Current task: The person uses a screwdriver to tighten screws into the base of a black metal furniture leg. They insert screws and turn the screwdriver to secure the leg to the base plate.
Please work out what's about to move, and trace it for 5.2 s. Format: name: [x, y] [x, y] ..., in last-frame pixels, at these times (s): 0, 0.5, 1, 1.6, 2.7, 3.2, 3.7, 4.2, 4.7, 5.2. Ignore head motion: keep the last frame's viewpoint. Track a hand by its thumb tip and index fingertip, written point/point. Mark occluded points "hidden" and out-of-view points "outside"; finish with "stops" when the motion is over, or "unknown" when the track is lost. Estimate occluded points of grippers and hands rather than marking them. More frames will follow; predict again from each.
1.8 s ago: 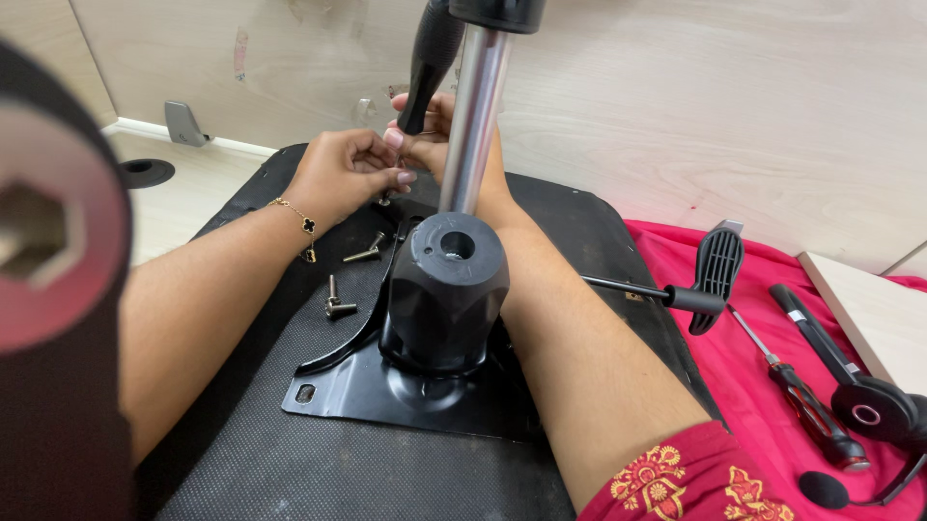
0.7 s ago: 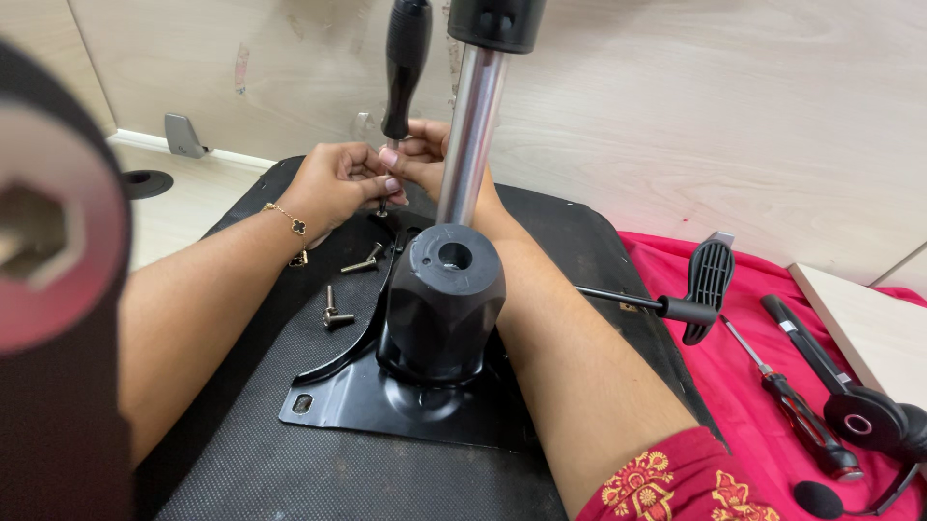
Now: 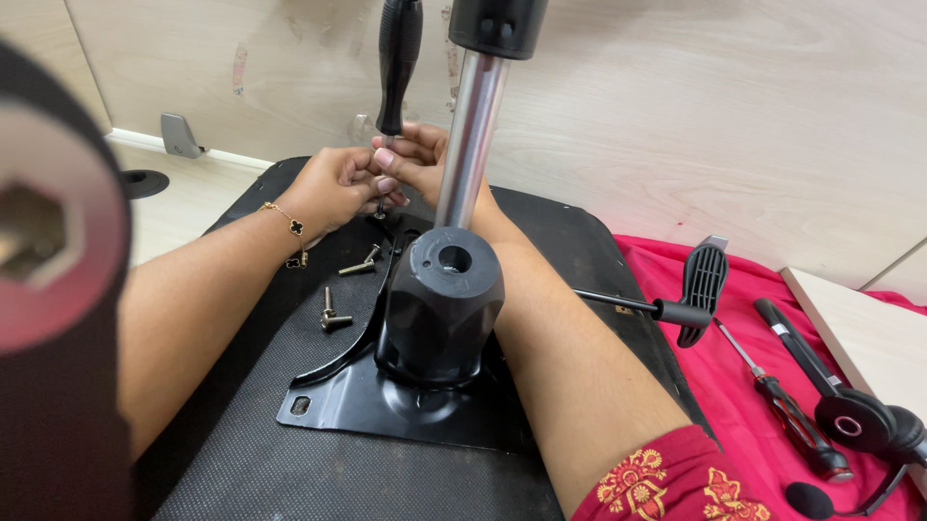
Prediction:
black-handled screwdriver: [390, 120] [412, 137] [417, 131] [514, 76] [547, 178] [548, 191] [539, 208] [542, 211] [543, 211] [557, 183]
silver screw: [372, 253] [372, 253] [372, 253] [385, 253] [492, 212] [522, 244] [500, 248] [501, 242] [504, 243] [519, 232]
left hand: [392, 181]/[403, 174] [396, 190]/[407, 190] [397, 193]/[395, 186] [380, 272]/[383, 251] [488, 227]/[491, 192] [484, 135]/[489, 182] [472, 146]/[456, 214] [478, 139]/[450, 209] [483, 142]/[450, 208] [474, 156]/[458, 210]
right hand: [379, 151]/[383, 132] [383, 157]/[413, 149] [390, 150]/[400, 137] [467, 133]/[479, 124] [509, 204]/[510, 208] [533, 228]/[538, 221] [519, 247]/[514, 244] [517, 244]/[513, 239] [521, 244]/[514, 240] [526, 216]/[547, 204]

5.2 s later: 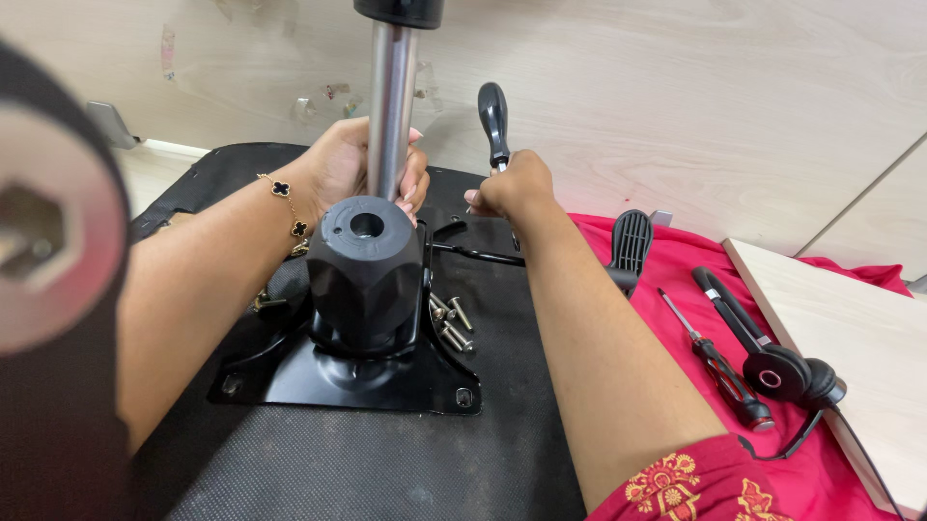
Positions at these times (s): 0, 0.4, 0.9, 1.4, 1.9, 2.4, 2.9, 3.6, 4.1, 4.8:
black-handled screwdriver: [501, 159] [479, 167] [472, 171] [471, 167] [468, 170] stops
left hand: [409, 129]/[395, 183] [418, 136]/[400, 183] [420, 138]/[404, 185] [419, 137]/[404, 178] [418, 137]/[408, 172] [411, 135]/[422, 148] [411, 139]/[422, 149] [415, 138]/[422, 151] [421, 137]/[415, 167] [415, 137]/[420, 158]
right hand: [473, 193]/[493, 180] [461, 203]/[480, 190] [457, 212]/[479, 195] [455, 219]/[478, 190] [456, 218]/[478, 196] [451, 215]/[473, 192] [454, 216]/[476, 200] [460, 202]/[470, 189] [453, 200]/[468, 190] [456, 215]/[475, 198]

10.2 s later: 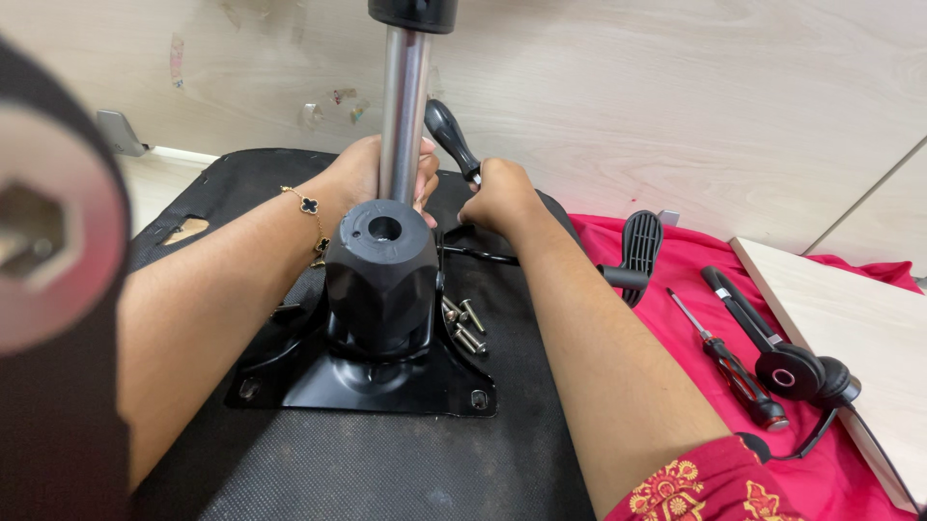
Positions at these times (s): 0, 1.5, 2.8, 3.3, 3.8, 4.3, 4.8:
black-handled screwdriver: [472, 171] [522, 128] [485, 127] [480, 122] [476, 125] [465, 119] [474, 127]
left hand: [430, 138]/[414, 176] [428, 139]/[419, 171] [425, 140]/[432, 158] [425, 139]/[429, 165] [476, 165]/[476, 157] [476, 151]/[481, 158] [482, 173]/[489, 168]
right hand: [462, 218]/[482, 193] [501, 126]/[505, 146] [459, 162]/[469, 151] [461, 171]/[466, 152] [462, 172]/[475, 168] [461, 182]/[464, 174] [454, 190]/[461, 167]

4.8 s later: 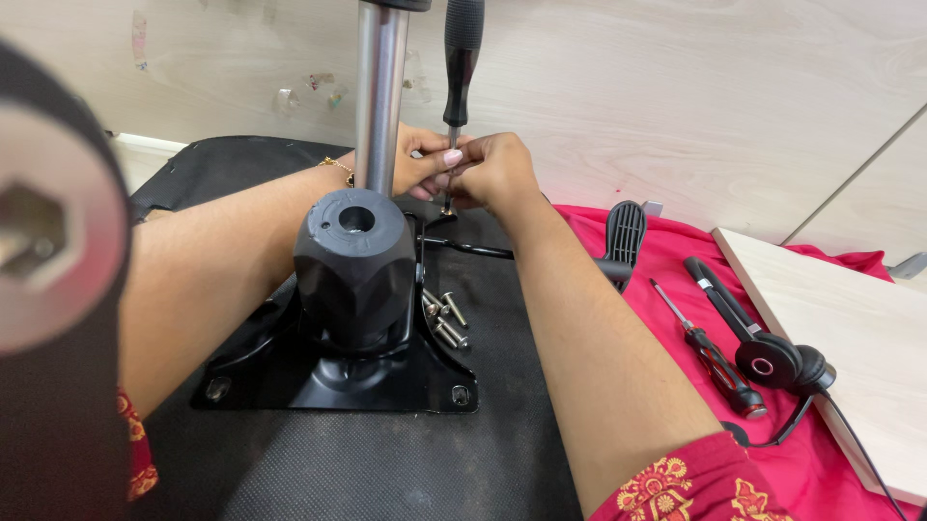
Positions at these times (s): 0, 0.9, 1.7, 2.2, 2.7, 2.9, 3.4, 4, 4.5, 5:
left hand: [465, 161]/[472, 157] [463, 158]/[458, 144] [464, 158]/[464, 158] [464, 163]/[460, 154] [459, 160]/[462, 155] [460, 158]/[461, 154] [460, 160]/[449, 157] [459, 156]/[449, 154] stops
right hand: [436, 179]/[444, 155] [443, 189]/[460, 183] [440, 194]/[463, 189] [440, 193]/[454, 179] [441, 195]/[456, 192] [443, 189]/[455, 180] stops

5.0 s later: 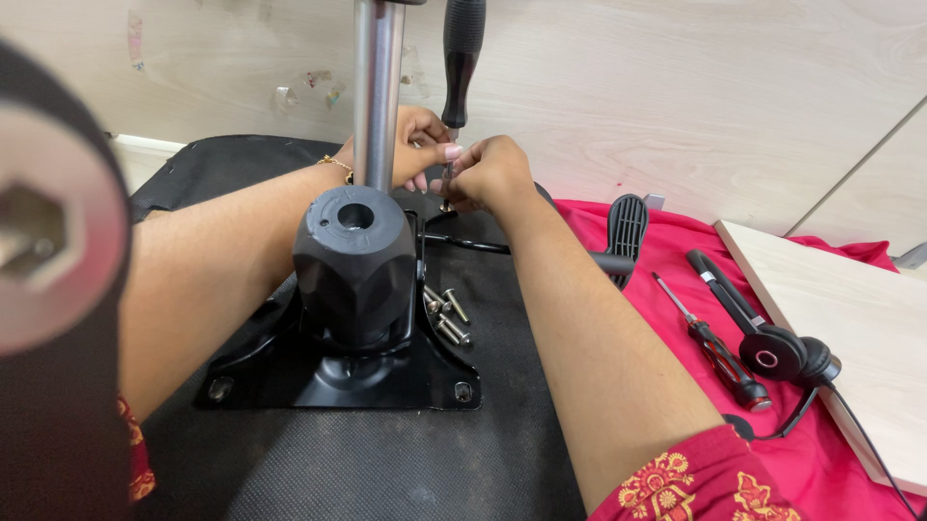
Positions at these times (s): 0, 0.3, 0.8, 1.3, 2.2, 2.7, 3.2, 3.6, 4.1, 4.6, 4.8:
left hand: [459, 145]/[448, 143] [462, 145]/[463, 148] [461, 146]/[465, 153] [467, 149]/[464, 158] [468, 148]/[460, 151] [467, 148]/[448, 145] [458, 141]/[455, 148] [472, 145]/[457, 143] [461, 141]/[448, 145] [460, 139]/[458, 148] [463, 141]/[452, 143]
right hand: [445, 181]/[456, 175] [451, 165]/[455, 175] [442, 180]/[464, 168] [451, 173]/[452, 164] [444, 182]/[456, 174] [446, 183]/[454, 174] [446, 169]/[452, 177] [453, 165]/[452, 173] [442, 185]/[448, 180] [442, 199]/[459, 181] [442, 199]/[459, 178]

